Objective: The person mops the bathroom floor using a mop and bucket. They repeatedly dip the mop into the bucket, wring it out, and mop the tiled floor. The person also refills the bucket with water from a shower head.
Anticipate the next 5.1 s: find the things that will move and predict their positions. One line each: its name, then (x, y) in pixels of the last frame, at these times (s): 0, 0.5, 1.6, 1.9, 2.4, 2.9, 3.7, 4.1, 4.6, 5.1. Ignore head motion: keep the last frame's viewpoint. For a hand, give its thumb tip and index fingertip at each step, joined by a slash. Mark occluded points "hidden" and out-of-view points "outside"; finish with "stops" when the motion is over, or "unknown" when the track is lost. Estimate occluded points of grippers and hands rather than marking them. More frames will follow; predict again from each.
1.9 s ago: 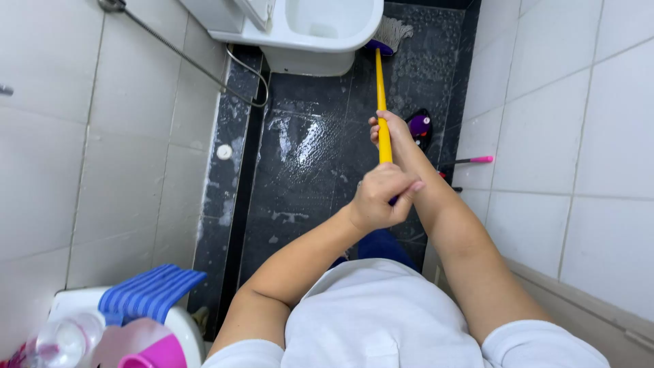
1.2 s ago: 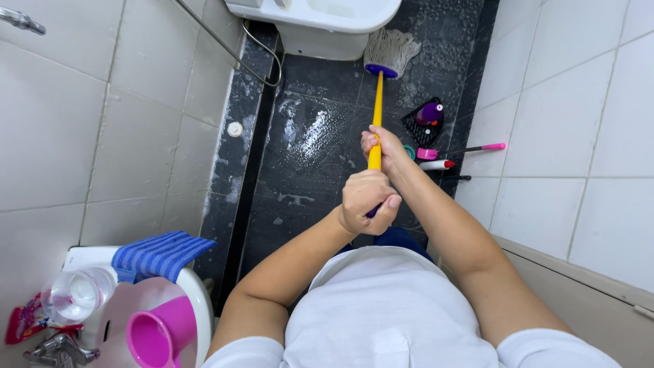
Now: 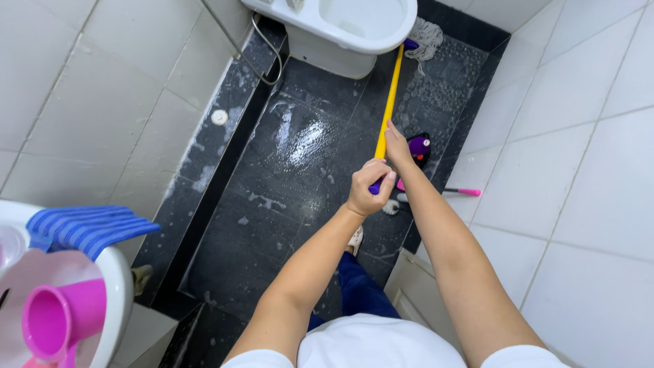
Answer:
string mop with yellow handle: (390, 102) (322, 200) (367, 126) (396, 82) (377, 111) (283, 256) (247, 276) (273, 179) (248, 232) (159, 326)
left hand: (392, 172)/(392, 174) (285, 294)/(292, 290) (347, 216)/(354, 215) (392, 147)/(398, 143) (357, 179)/(361, 177) (240, 350)/(244, 351) outside (244, 269)/(247, 268) (207, 355)/(211, 357) outside
right hand: (387, 129)/(385, 120) (325, 207)/(327, 195) (355, 147)/(355, 151) (392, 116)/(394, 110) (370, 139)/(366, 131) (290, 242)/(287, 226) (265, 260)/(263, 256) (282, 185)/(288, 166) (260, 227)/(272, 208) (184, 303)/(189, 297)

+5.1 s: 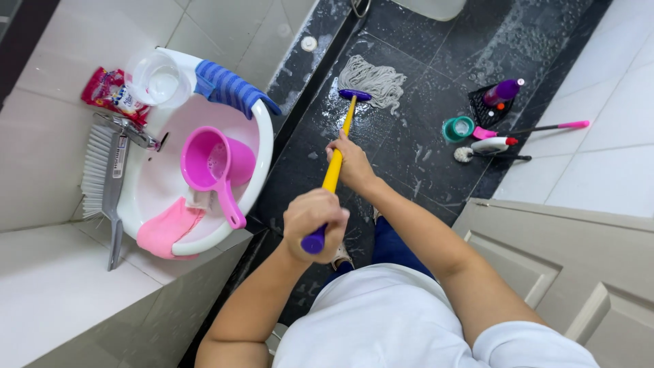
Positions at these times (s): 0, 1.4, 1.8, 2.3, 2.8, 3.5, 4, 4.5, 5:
string mop with yellow handle: (346, 128) (321, 170) (299, 205) (354, 152) (398, 96) (332, 263) (344, 253) (413, 145) (424, 174)
left hand: (343, 213)/(341, 214) (316, 249)/(321, 250) (275, 293)/(278, 298) (390, 255)/(388, 261) (423, 185)/(425, 178) outside outside (395, 224)/(400, 220) (390, 272)/(403, 268)
right hand: (327, 150)/(329, 149) (314, 188)/(321, 167) (278, 213)/(291, 210) (342, 187)/(349, 184) (387, 135)/(390, 126) (308, 264)/(312, 258) (321, 238)/(333, 245) (398, 168)/(397, 155) (377, 204)/(390, 194)

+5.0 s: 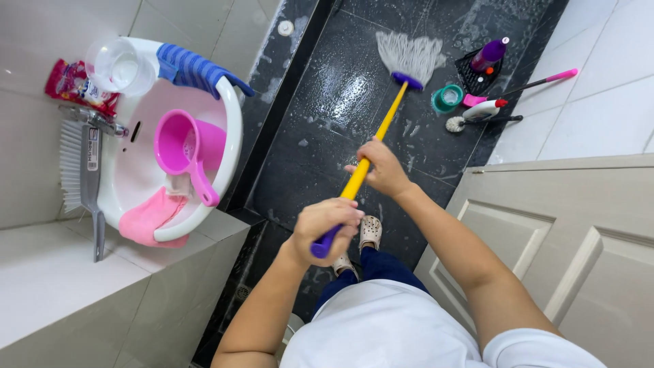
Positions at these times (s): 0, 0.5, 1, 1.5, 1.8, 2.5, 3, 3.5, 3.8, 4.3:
string mop with yellow handle: (383, 128) (417, 87) (416, 101) (334, 197) (285, 199) (376, 98) (415, 86) (338, 34) outside (344, 36)
left hand: (347, 224)/(358, 217) (390, 173)/(394, 167) (389, 190)/(396, 187) (281, 274)/(291, 273) (197, 231)/(179, 197) (289, 11)/(280, 11) outside outside outside outside
right hand: (348, 169)/(360, 158) (387, 126)/(393, 126) (396, 141)/(399, 118) (329, 194)/(332, 175) (300, 182)/(300, 169) (360, 109)/(367, 117) (407, 127)/(417, 119) (348, 78)/(361, 73) (301, 59)/(301, 51) (327, 65)/(327, 64)

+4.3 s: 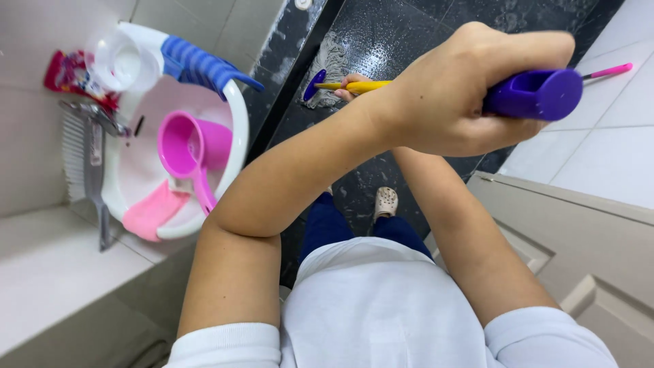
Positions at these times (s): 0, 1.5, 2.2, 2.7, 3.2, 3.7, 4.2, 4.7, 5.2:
string mop with yellow handle: (366, 87) (383, 70) (365, 83) (323, 223) (319, 282) (363, 213) (372, 196) (347, 216) (308, 264)
left hand: (549, 117)/(539, 90) (518, 147)/(481, 160) (360, 143)/(360, 137) (338, 333)/(339, 330) (336, 365)/outside outside/(351, 347) outside outside outside
right hand: (346, 88)/(346, 86) (368, 77)/(362, 67) (365, 91)/(359, 60) (331, 201)/(316, 184) (326, 260)/(319, 257) (353, 208)/(361, 196) (366, 180)/(363, 180) (352, 202)/(338, 182) (308, 231)/(292, 215)

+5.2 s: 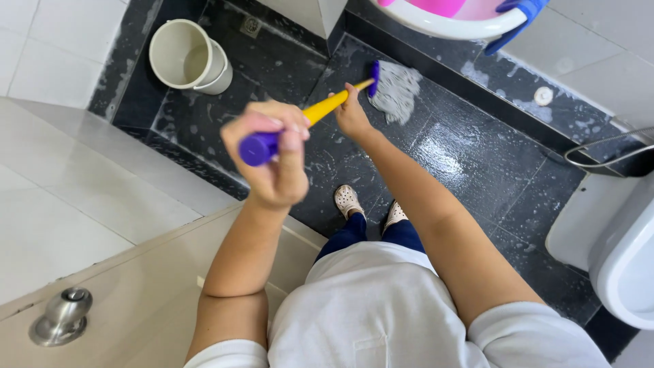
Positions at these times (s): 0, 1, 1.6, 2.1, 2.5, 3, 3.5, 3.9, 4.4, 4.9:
string mop with yellow handle: (332, 102) (416, 172) (404, 194) (332, 210) (336, 220) (466, 214) (522, 259) (558, 312) (555, 328) (475, 283)
left hand: (294, 129)/(271, 122) (429, 265)/(407, 216) (347, 250)/(347, 252) (320, 317)/(305, 314) (379, 323)/(376, 320) outside outside outside outside (582, 336)/(593, 347)
right hand: (335, 100)/(349, 81) (396, 161)/(393, 155) (401, 178)/(391, 173) (323, 187)/(315, 187) (326, 188)/(318, 183) (423, 177)/(401, 178) (463, 220)/(438, 214) (482, 265)/(464, 251) (478, 281)/(470, 271) (466, 271)/(440, 249)

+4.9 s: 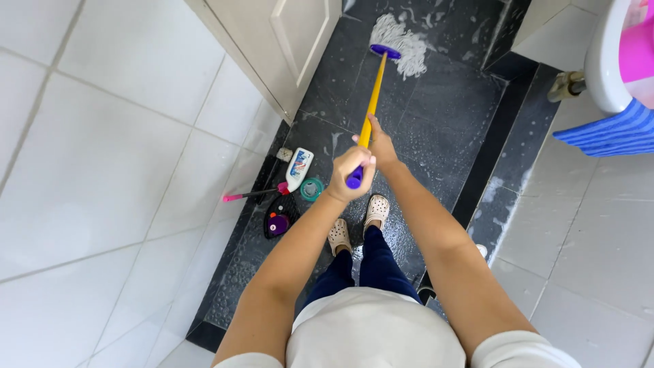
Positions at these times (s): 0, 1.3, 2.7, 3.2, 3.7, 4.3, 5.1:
string mop with yellow handle: (373, 104) (328, 108) (265, 134) (342, 34) outside outside outside
left hand: (372, 158)/(364, 168) (319, 190)/(311, 198) (199, 234)/(201, 242) (324, 77)/(326, 83) outside outside outside
right hand: (353, 140)/(370, 115) (308, 149)/(314, 144) (261, 156)/(273, 160) (334, 89)/(329, 63) (364, 18)/(372, 14) outside outside

